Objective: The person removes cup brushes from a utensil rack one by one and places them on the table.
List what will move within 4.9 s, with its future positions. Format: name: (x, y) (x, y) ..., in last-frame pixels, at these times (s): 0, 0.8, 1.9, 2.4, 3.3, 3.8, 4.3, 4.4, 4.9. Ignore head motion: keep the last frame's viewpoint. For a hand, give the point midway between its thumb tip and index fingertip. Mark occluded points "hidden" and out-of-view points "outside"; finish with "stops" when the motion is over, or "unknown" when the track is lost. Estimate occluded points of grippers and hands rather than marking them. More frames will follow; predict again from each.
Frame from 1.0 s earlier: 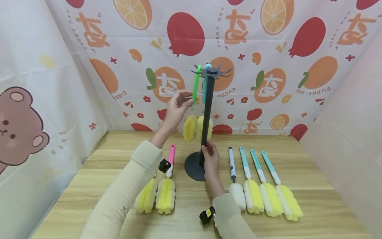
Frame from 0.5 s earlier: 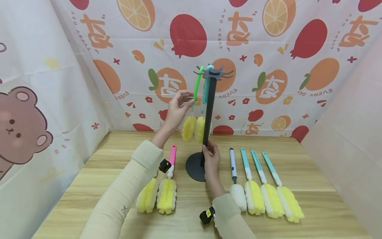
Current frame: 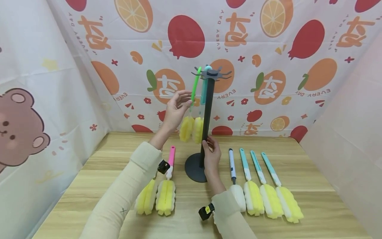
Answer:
green-handled yellow sponge brush: (192, 107) (190, 107) (186, 105) (184, 109) (173, 114) (151, 128) (135, 147) (134, 151) (133, 164)
left hand: (181, 97) (180, 96) (176, 91) (175, 93) (162, 96) (142, 106) (128, 123) (127, 127) (128, 140)
right hand: (195, 138) (194, 149) stops

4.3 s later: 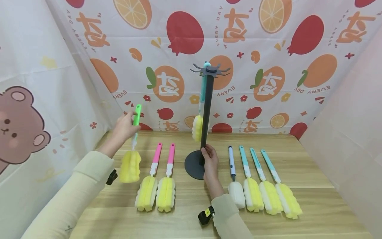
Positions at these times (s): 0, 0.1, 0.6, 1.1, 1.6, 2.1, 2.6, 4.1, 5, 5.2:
green-handled yellow sponge brush: (134, 144) (133, 148) (133, 161) (134, 168) (134, 173) (135, 173) (135, 173) (139, 177) stops
left hand: (127, 120) (126, 124) (127, 137) (131, 146) (132, 152) (132, 154) (136, 146) (192, 79) (192, 76) (193, 75)

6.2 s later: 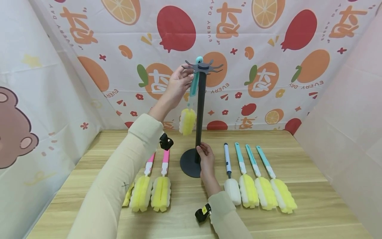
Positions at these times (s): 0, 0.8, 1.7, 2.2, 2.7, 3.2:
teal-handled yellow sponge brush: (192, 100) (182, 103) (133, 118) (113, 136) (107, 153) (107, 163)
left hand: (183, 71) (173, 71) (126, 84) (110, 101) (104, 119) (107, 129)

